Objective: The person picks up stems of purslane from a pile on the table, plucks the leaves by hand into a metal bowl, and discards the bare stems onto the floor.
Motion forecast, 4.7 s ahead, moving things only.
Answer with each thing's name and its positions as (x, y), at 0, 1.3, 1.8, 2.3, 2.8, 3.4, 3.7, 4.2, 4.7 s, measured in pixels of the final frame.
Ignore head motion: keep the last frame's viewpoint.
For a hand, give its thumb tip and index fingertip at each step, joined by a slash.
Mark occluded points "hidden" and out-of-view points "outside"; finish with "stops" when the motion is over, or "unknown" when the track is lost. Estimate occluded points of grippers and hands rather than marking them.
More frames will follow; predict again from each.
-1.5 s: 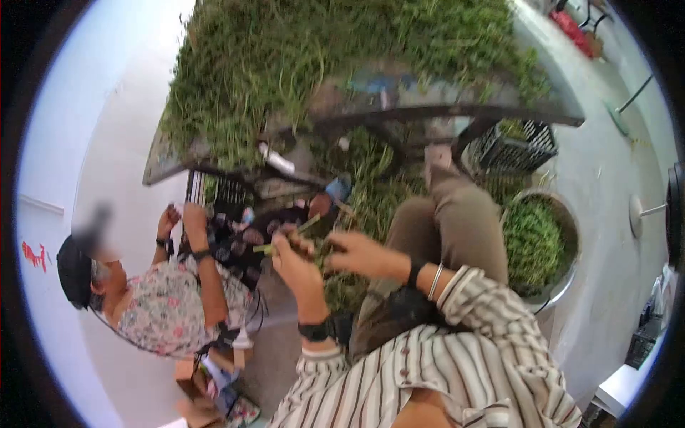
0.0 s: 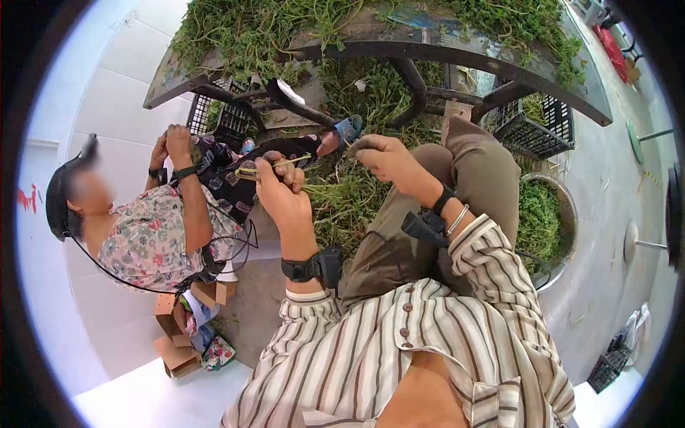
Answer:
thin green purslane stem: (274, 167) (279, 176) (279, 177) (270, 178) (262, 180) (273, 171) (296, 171) (318, 173) (312, 172)
small dark knife: hidden (354, 186) (354, 185) (362, 174) (356, 179) (349, 186) (346, 190) hidden hidden
left hand: (258, 158)/(275, 156) (263, 165)/(280, 164) (260, 168)/(276, 167) (258, 168)/(274, 167) (247, 170)/(263, 165) (260, 161)/(276, 158) (279, 159)/(297, 160) (304, 164)/(321, 175) (303, 164)/(319, 174)
right hand: (361, 154)/(353, 153) (351, 193)/(347, 183) (351, 191)/(350, 182) (358, 180)/(358, 173) (356, 180)/(350, 181) (340, 200)/(334, 177) (342, 199)/(339, 191) (347, 196)/(348, 194) (347, 191)/(349, 188)

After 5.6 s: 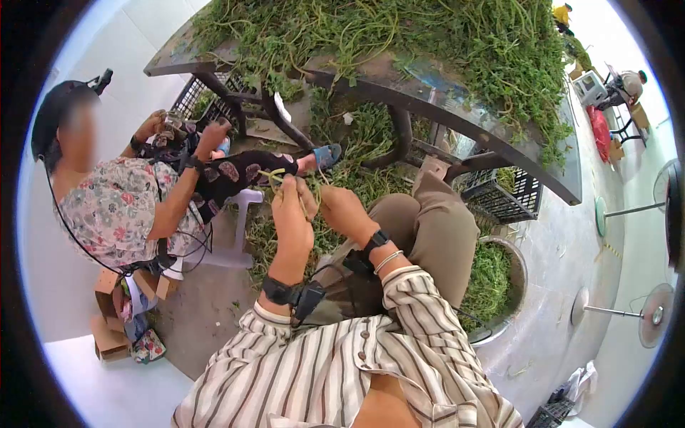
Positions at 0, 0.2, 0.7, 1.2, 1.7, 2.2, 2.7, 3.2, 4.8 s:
thin green purslane stem: (293, 182) (268, 191) (242, 187) (253, 190) (278, 192) (280, 194) (317, 200) (281, 205) (318, 201)
left hand: (288, 174)/(299, 190) (267, 175)/(281, 193) (241, 174)/(255, 173) (245, 176)/(258, 177) (271, 178)/(283, 185) (297, 195)/(296, 202) (321, 206)/(329, 217) (289, 207)/(295, 219) (315, 210)/(326, 205)
right hand: (322, 203)/(324, 202) (353, 182)/(354, 182) (352, 169)/(352, 176) (335, 188)/(324, 182) (329, 199)/(331, 191) (339, 196)/(343, 196) (332, 211)/(331, 206) (512, 189)/(504, 178) (352, 204)/(346, 194)

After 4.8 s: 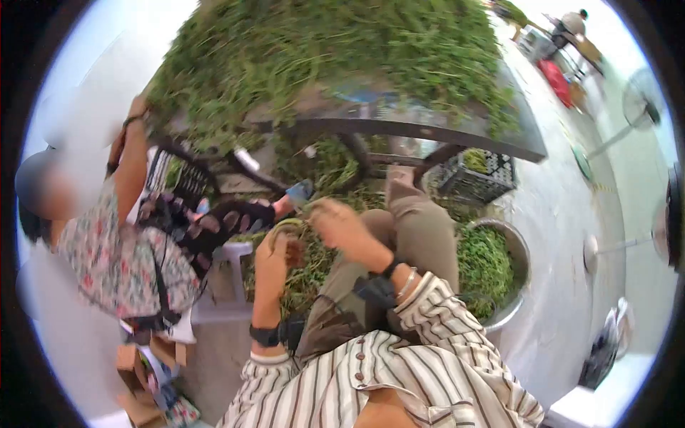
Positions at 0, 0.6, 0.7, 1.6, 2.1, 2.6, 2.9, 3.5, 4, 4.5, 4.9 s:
thin green purslane stem: (285, 225) (448, 160) (497, 185) (478, 272) (353, 185) (336, 180) (407, 157) hidden hidden hidden hidden
forked green purslane stem: hidden hidden hidden hidden hidden hidden hidden (290, 91) (295, 76) (230, 157) (232, 167)
left hand: (283, 233)/(293, 227) (304, 239)/(295, 216) (300, 240)/(293, 220) (290, 221)/(290, 211) (348, 209)/(356, 211) (318, 202)/(324, 219) (347, 199)/(351, 201) (283, 111)/(268, 98) (259, 116)/(271, 113) (185, 165)/(197, 161) (236, 158)/(247, 161)
right hand: (313, 217)/(307, 211) (462, 183)/(459, 174) (512, 201)/(505, 201) (488, 268)/(483, 270) (367, 193)/(366, 188) (350, 181)/(345, 176) (405, 172)/(400, 165) (527, 189)/(524, 187) (432, 131)/(424, 121) (265, 161)/(260, 145) (264, 181)/(262, 169)

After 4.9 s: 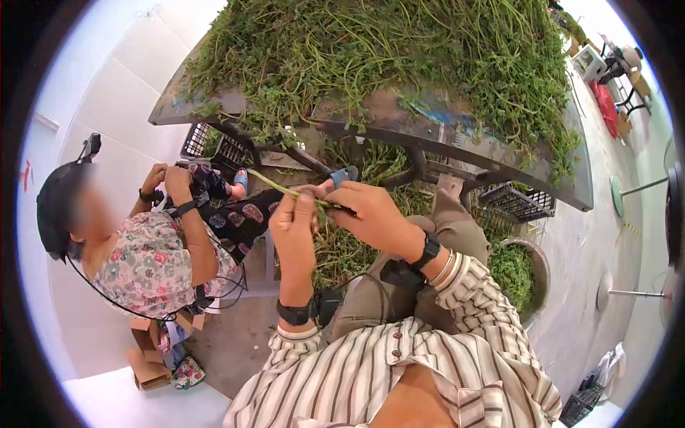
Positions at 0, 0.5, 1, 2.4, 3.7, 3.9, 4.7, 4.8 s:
forked green purslane stem: (302, 197) (299, 189) (320, 189) (316, 183) (309, 186) (314, 188) (292, 192) (297, 191)
small dark knife: (342, 210) (368, 189) (362, 198) (383, 181) (378, 193) (378, 195) (373, 193) (373, 192)
left hand: (309, 192)/(319, 193) (282, 185)/(297, 180) (322, 188)/(325, 178) (331, 182)/(336, 188) (313, 181)/(326, 185) (327, 185)/(339, 190) (293, 189)/(311, 195) (299, 188)/(317, 196)
right hand: (335, 214)/(334, 200) (364, 195)/(355, 184) (357, 200)/(349, 188) (379, 185)/(378, 178) (365, 198)/(360, 203) (367, 199)/(367, 205) (376, 196)/(365, 172) (372, 203)/(363, 174)

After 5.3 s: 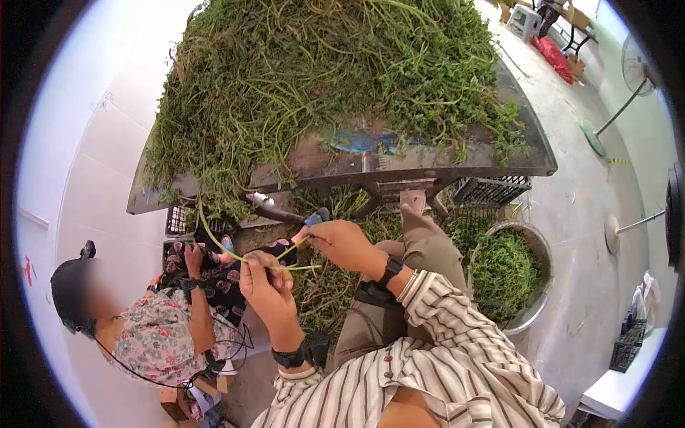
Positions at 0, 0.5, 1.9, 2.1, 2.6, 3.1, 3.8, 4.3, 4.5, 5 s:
forked green purslane stem: (250, 260) (233, 272) (409, 254) (422, 277) (524, 259) hidden hidden hidden hidden hidden
long purslane stem with pink root: hidden hidden hidden hidden hidden hidden (483, 97) (463, 31) outside (279, 106)
small dark knife: (312, 236) (317, 254) hidden hidden hidden (544, 212) (497, 95) outside hidden (412, 23)
left hand: (249, 256)/(263, 262) (228, 268)/(240, 269) (395, 289)/(394, 280) (404, 300)/(407, 288) (362, 287)/(359, 262) (343, 286)/(338, 264) (328, 288)/(320, 268) (327, 294)/(322, 274) (323, 297)/(318, 277) (290, 287)/(285, 272)
right hand: (311, 241)/(313, 239) (309, 260)/(314, 257) (487, 276)/(481, 260) (434, 286)/(422, 274) (538, 260)/(531, 262) (541, 212)/(541, 208) (495, 99)/(495, 97) outside outside (401, 32)/(395, 19)

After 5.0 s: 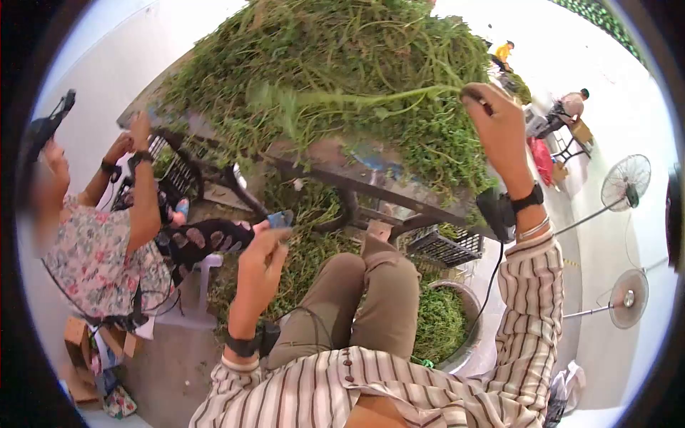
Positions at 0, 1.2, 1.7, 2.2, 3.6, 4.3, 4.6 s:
long purslane stem with pink root: (364, 100) (312, 218) (297, 232) (261, 227) (256, 244) (227, 229) (228, 230)
left hand: (285, 249)/(286, 234) (303, 240)/(303, 230) (298, 237)/(296, 233) (264, 227)/(273, 228) (304, 249)/(304, 247) (277, 220)/(283, 228) (277, 219)/(282, 221)
right hand: (471, 101)/(469, 91) (325, 234)/(322, 228) (322, 249)/(319, 243) (311, 253)/(303, 244) (306, 268)/(306, 259) (329, 246)/(320, 248) (308, 267)/(304, 258)

